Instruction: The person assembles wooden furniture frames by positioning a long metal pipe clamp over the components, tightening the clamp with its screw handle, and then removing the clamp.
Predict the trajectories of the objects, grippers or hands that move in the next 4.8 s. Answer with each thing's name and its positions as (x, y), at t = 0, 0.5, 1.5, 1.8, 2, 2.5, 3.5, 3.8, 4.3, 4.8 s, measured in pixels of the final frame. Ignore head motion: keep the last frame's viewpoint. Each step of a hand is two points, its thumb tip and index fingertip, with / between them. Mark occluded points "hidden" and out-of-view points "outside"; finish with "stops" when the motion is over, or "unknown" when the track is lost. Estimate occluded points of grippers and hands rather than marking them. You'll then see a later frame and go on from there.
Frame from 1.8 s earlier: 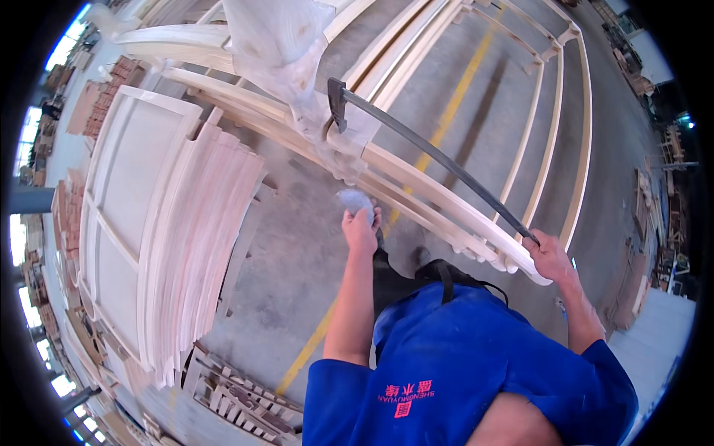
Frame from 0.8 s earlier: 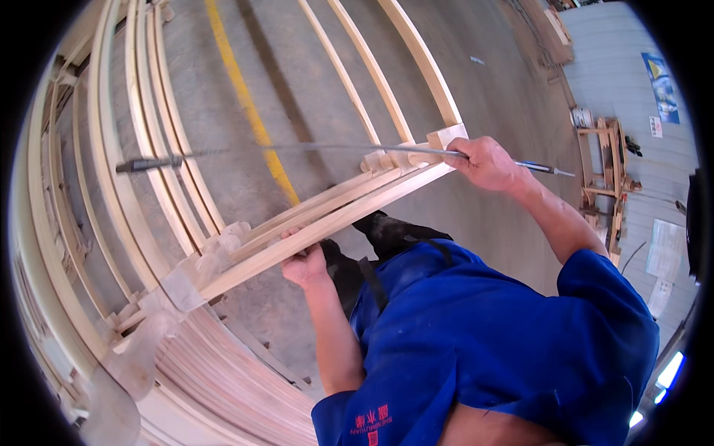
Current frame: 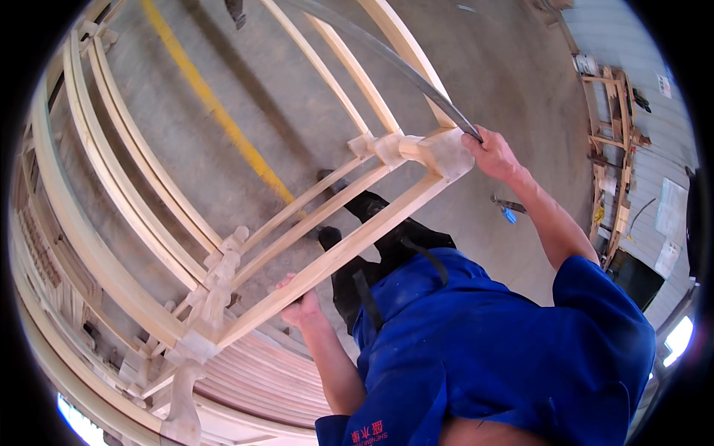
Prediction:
long metal bar clamp with blue handle: (430, 91) (368, 75) (247, 248) (237, 251) (231, 250) (233, 243) (241, 249) (240, 249) (244, 239) (246, 241)
worn folded gray sanding disc: (297, 299) (306, 281) (269, 300) (268, 302) (267, 302) (267, 303) (214, 343) stops
left hand: (275, 289)/(279, 292) (286, 283)/(288, 271) (271, 303)/(263, 290) (270, 305)/(262, 292) (270, 304)/(262, 293) (269, 304)/(262, 293) (224, 340)/(216, 339) (216, 335)/(211, 335) (212, 337)/(213, 331) (211, 337)/(207, 334)
right hand: (466, 138)/(471, 142) (467, 155)/(475, 162) (350, 236)/(373, 228) (331, 235)/(357, 228) (324, 233)/(348, 221) (328, 229)/(352, 214) (347, 238)/(367, 226) (345, 235)/(365, 225) (344, 220)/(363, 215) (330, 230)/(360, 217)

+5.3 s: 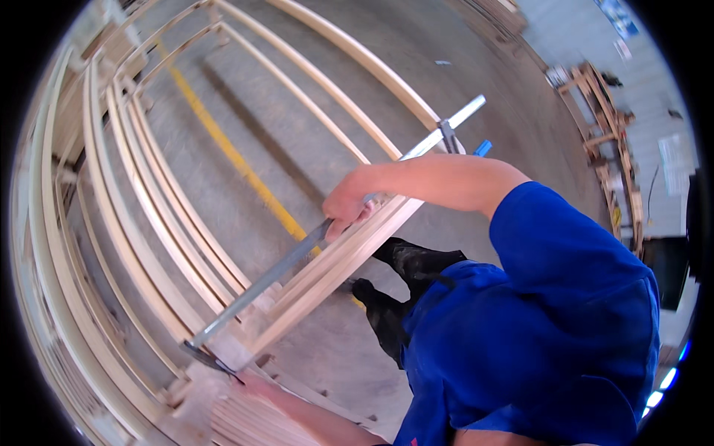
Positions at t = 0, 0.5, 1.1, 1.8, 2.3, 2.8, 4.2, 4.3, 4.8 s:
long metal bar clamp with blue handle: (312, 240) (345, 205) (353, 201) (379, 176) (379, 172) (373, 173) stops
left hand: (235, 373)/(233, 369) (248, 323)/(218, 327) (303, 254)/(293, 259) (297, 256)/(291, 257) stops
right hand: (331, 243)/(359, 219) (320, 251)/(342, 233) (373, 174)/(376, 161) (443, 154)/(435, 120) (452, 147)/(438, 113) (449, 139)/(448, 114) (455, 135)/(456, 131) (453, 135)/(455, 131) (448, 135)/(448, 131)

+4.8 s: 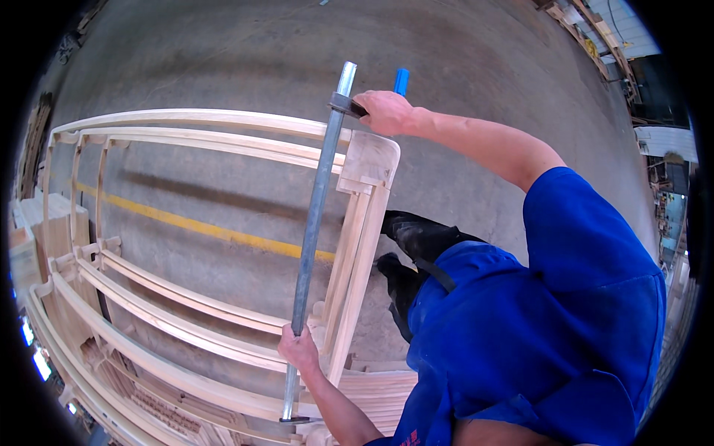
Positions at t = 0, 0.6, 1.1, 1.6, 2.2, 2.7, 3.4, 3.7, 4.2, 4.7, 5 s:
long metal bar clamp with blue handle: (312, 226) (318, 237) (300, 257) (309, 238) (323, 248) (357, 251) (424, 169) (427, 159) (425, 156) (426, 168) (427, 171)
left hand: (303, 323)/(300, 330) (313, 305)/(305, 308) (308, 387)/(309, 403) (320, 401)/(309, 391) (334, 413)/(323, 398) (348, 352)/(344, 334) (342, 282)/(337, 262) (337, 282)/(331, 263) stops
right hand: (368, 120)/(366, 113) (361, 109)/(362, 100) (338, 74)/(357, 73) (345, 57)/(353, 61) (338, 68)/(349, 65) (348, 56)/(355, 50) (354, 53)/(361, 55) (358, 49)/(372, 41) (356, 50)/(365, 48) (349, 58)/(359, 55) (348, 62)/(359, 58)

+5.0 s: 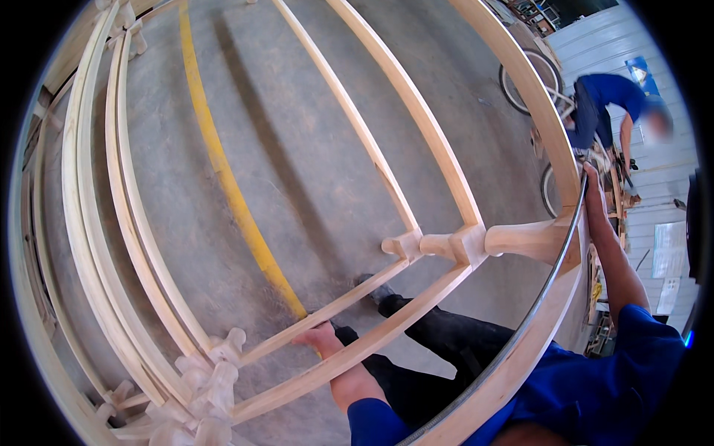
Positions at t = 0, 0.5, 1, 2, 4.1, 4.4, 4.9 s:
long metal bar clamp with blue handle: (538, 303) (539, 309) (342, 287) (323, 266) (351, 306) (350, 311) (458, 285)
left hand: (284, 338)/(292, 312) (292, 335)/(298, 315) outside/(245, 442) outside outside outside outside
right hand: (587, 162)/(573, 167) (588, 155)/(578, 154) (569, 143)/(556, 144) (562, 139)/(548, 139) (555, 150)/(543, 163) (555, 154)/(545, 168) (557, 154)/(548, 177)

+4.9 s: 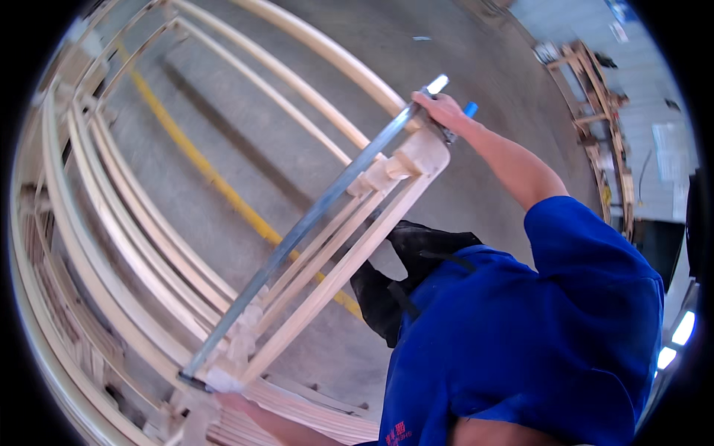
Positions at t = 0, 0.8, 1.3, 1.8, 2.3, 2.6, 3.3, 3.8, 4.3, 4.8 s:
long metal bar clamp with blue handle: (312, 217) (365, 166) (358, 174) (355, 178) (370, 158) stops
left hand: (211, 384)/(211, 390) (376, 184)/(360, 191) (381, 171)/(363, 181) (364, 172)/(361, 179) (337, 200)/(336, 201) (362, 120)/(350, 134) (442, 41)/(428, 39) outside outside outside
right hand: (413, 94)/(424, 111) (405, 115)/(406, 134) (408, 105)/(408, 131) (416, 96)/(413, 124) (445, 79)/(442, 90) (478, 79)/(476, 86) (491, 46)/(488, 51) (475, 25)/(474, 31) outside outside

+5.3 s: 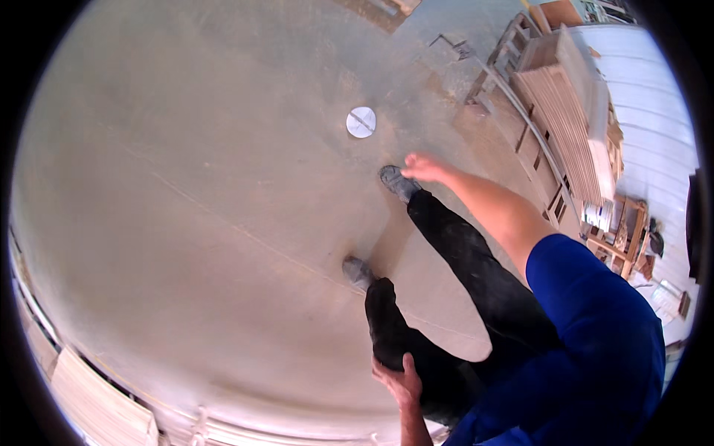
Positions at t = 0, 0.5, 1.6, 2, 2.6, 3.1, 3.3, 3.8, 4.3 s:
round white and gray sanding disc: (360, 123) (354, 128) outside outside outside outside outside outside outside
left hand: (406, 357)/(373, 358) (428, 340)/(394, 352) outside outside outside outside outside outside outside
right hand: (399, 173)/(405, 164) (359, 126)/(363, 120) outside outside outside outside outside outside outside

